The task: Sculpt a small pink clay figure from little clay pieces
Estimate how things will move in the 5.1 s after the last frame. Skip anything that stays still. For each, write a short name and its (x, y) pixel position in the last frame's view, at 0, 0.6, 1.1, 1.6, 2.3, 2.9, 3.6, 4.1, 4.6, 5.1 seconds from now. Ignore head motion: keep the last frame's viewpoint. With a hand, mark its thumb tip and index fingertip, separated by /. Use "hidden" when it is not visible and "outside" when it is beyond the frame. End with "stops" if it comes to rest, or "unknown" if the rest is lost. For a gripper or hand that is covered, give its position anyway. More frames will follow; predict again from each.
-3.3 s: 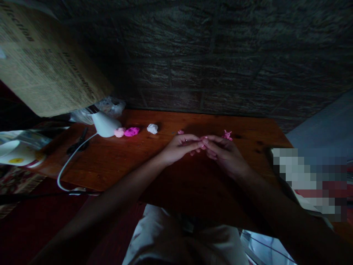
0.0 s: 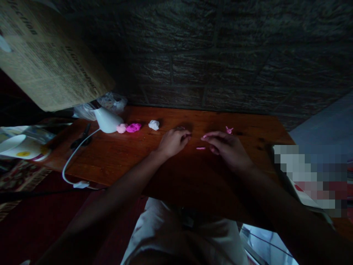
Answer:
small pink clay piece: (205, 136) (202, 138) (202, 138) (203, 138) (202, 139) (202, 139) (202, 139) (201, 140) (200, 142) (198, 145)
left hand: (189, 137)/(192, 136) (201, 140)/(203, 138) (199, 139)/(202, 134) (200, 140)/(203, 135) (199, 140)/(203, 135) (185, 130)/(187, 129) (190, 141)/(195, 143) (190, 137)/(195, 137) (186, 135)/(190, 136) (187, 135)/(192, 133)
right hand: (203, 138)/(203, 137) (202, 139)/(200, 138) (202, 138)/(200, 140) (202, 139)/(201, 142) (200, 140)/(199, 144) (200, 140)/(199, 143) (201, 139)/(200, 143) (202, 140)/(201, 141) (200, 144)/(196, 140) (197, 148)/(194, 146)

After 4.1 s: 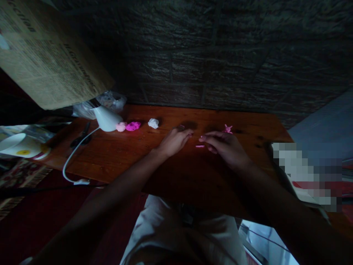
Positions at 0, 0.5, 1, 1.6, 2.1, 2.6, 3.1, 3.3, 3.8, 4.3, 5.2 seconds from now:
small pink clay piece: (201, 138) (199, 140) (197, 143) (196, 145) (196, 145) (200, 139) stops
left hand: (189, 136)/(195, 135) (186, 133)/(189, 134) (186, 134)/(191, 132) (186, 134)/(189, 132) (186, 134)/(190, 133) (198, 138)/(202, 136) (202, 140)/(203, 138) (202, 141)/(203, 139) (200, 139)/(203, 139) stops
right hand: (201, 138)/(200, 139) (199, 141)/(195, 138) (196, 146)/(193, 144) (195, 149)/(192, 146) (195, 147)/(193, 147) (197, 141)/(200, 146) (200, 136)/(197, 144) (201, 137)/(199, 144) (198, 139)/(198, 142) (200, 138)/(198, 138) (199, 141)/(199, 141)

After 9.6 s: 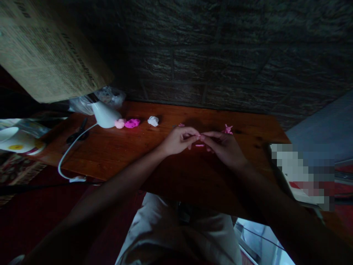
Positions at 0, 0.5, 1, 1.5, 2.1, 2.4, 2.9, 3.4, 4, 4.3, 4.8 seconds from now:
left hand: (200, 139)/(200, 140) (202, 140)/(201, 139) (200, 137)/(199, 130) (201, 137)/(198, 133) (201, 138)/(199, 129) (199, 138)/(199, 129) (200, 139)/(199, 131) (200, 144)/(202, 140) (201, 147)/(201, 145) (202, 147)/(202, 144) (203, 147)/(203, 146)

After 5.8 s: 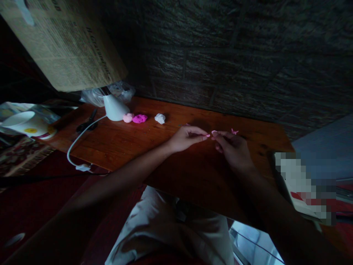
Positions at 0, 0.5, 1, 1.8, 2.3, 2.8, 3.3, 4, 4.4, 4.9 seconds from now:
small pink clay piece: (214, 132) (211, 133) (213, 131) (214, 133) (213, 134) (211, 134) (210, 135) (209, 135) (207, 135) (206, 132)
right hand: (212, 132)/(210, 135) (211, 134)/(208, 135) (211, 133)/(212, 133) (213, 135)/(212, 132) (211, 136)/(211, 134) (210, 135)/(210, 134) (209, 136)/(208, 135) (207, 136)/(206, 137) stops

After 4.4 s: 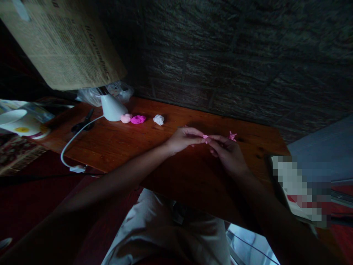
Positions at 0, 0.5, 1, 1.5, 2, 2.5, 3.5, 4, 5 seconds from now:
left hand: (207, 141)/(206, 138) (205, 138)/(203, 136) (204, 136)/(203, 132) (204, 135)/(203, 131) (206, 137)/(206, 130) (207, 138)/(207, 131) (206, 138)/(207, 130) (206, 134)/(204, 128) (208, 136)/(207, 130)
right hand: (206, 139)/(204, 139) (206, 141)/(202, 135) (207, 140)/(203, 134) (200, 145)/(200, 131) (208, 139)/(203, 134) (208, 140)/(203, 134) (210, 139)/(207, 134) stops

